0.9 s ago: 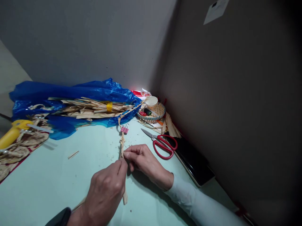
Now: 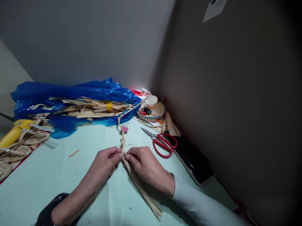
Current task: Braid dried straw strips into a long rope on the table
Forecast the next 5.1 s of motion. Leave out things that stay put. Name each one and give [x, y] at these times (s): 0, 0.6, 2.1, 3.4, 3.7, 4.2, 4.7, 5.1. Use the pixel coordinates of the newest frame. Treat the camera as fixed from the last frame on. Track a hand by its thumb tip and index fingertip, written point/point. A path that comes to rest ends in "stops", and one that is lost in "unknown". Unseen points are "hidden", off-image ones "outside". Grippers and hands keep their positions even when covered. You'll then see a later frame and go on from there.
braided straw rope: [123, 146] [123, 144] [122, 143] [122, 138] stops
wide tapered straw strip: [171, 126] [171, 126] [170, 120] [132, 159] [130, 154] [126, 152] stops
long thin straw strip: [175, 129] [175, 129] hidden [138, 168] [135, 163] [129, 160] [128, 168] [129, 169]
left hand: [126, 154]/[124, 159] [125, 151]/[125, 156] [126, 152]/[124, 152] [126, 155]/[124, 149] [125, 154]/[121, 145] [128, 155]/[127, 152] [128, 156]/[126, 156] [130, 155]/[126, 156]
right hand: [127, 154]/[127, 165] [126, 173]/[121, 166] [170, 126]/[171, 124] [130, 157]/[130, 160] [128, 154]/[130, 157] stops

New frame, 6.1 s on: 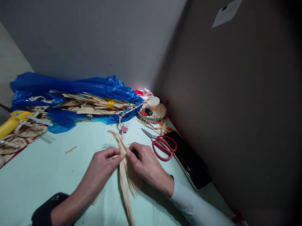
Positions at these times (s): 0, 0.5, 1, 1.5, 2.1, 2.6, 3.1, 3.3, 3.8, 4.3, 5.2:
wide tapered straw strip: [126, 154] [125, 156] [185, 122] [179, 136] stops
long thin straw strip: [129, 172] [128, 176] [126, 177] [126, 174] [138, 179] [142, 187] [146, 195] [129, 158] [152, 206] [146, 203] hidden
left hand: [129, 157]/[126, 158] [128, 157]/[123, 160] [127, 154]/[123, 161] [125, 156]/[128, 157] [125, 151]/[120, 149] [126, 154]/[121, 150] [126, 153]/[123, 151] [126, 155]/[123, 151] [128, 158]/[125, 151] [128, 153]/[125, 154] [128, 154]/[127, 155]
right hand: [128, 153]/[129, 158] [125, 155]/[127, 161] [181, 119]/[185, 128] [118, 149]/[116, 152] [131, 151]/[135, 157] [127, 159]/[130, 163] [133, 159]/[129, 162] [134, 160]/[126, 159] [135, 163]/[127, 162] [128, 158]/[129, 166] [125, 171]/[121, 167]

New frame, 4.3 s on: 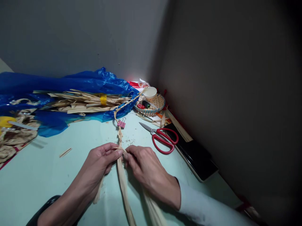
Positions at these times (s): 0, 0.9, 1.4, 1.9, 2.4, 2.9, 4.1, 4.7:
left hand: [126, 151]/[123, 152] [126, 152]/[126, 153] [123, 152]/[121, 152] [121, 152]/[117, 149] [118, 154]/[116, 155] [117, 161]/[118, 169] [124, 154]/[116, 168] [126, 158]/[121, 166]
right hand: [127, 156]/[128, 165] [124, 170]/[120, 166] [122, 151]/[122, 159] [121, 154]/[121, 166] [119, 154]/[121, 166] [120, 153]/[126, 167] [128, 159]/[129, 166] [127, 172]/[121, 167]

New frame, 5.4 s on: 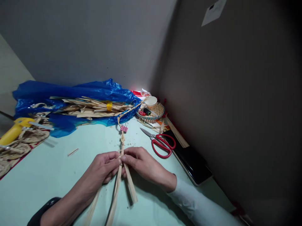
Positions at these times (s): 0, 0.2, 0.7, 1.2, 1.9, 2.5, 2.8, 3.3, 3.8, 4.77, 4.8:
left hand: [127, 159]/[122, 164] [127, 162]/[123, 167] [123, 161]/[117, 175] [119, 171]/[124, 176] [120, 155]/[122, 158] [124, 162]/[120, 172] [124, 162]/[117, 172] [125, 161]/[122, 171] [123, 163]/[123, 163] [122, 166]/[124, 172] [122, 166]/[123, 173]
right hand: [123, 156]/[124, 166] [123, 159]/[124, 169] [124, 157]/[123, 165] [124, 159]/[127, 167] [121, 158]/[123, 163] [125, 163]/[125, 172] [129, 167]/[131, 176] [126, 177]/[121, 173] [120, 162]/[123, 171] [122, 160]/[122, 167] [122, 160]/[123, 167]

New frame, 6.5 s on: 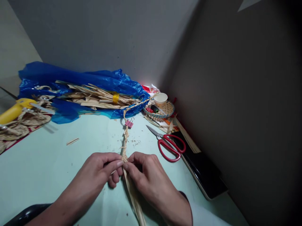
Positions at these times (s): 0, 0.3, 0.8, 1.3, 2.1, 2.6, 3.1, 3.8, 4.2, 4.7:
left hand: [126, 160]/[122, 175] [124, 160]/[121, 174] [127, 163]/[128, 170] [127, 162]/[131, 161] [124, 162]/[121, 158] [121, 175]/[122, 183] unknown
right hand: [125, 163]/[126, 176] [127, 166]/[132, 179] [126, 183]/[122, 182] [127, 165]/[127, 173] [122, 163]/[121, 175] [123, 164]/[122, 171] [122, 161]/[126, 169] [127, 168]/[129, 179] [124, 179]/[123, 182] [123, 170]/[124, 178]

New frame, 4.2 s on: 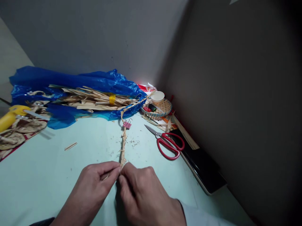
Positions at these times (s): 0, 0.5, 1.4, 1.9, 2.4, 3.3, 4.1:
left hand: [125, 169]/[121, 182] [124, 168]/[121, 179] [119, 169]/[119, 180] [109, 187]/[122, 175] unknown
right hand: [124, 181]/[123, 183] [122, 173]/[124, 180] [121, 165]/[117, 183] [122, 167]/[133, 186] [124, 161]/[125, 179] [126, 171]/[125, 173] [125, 180]/[125, 177]

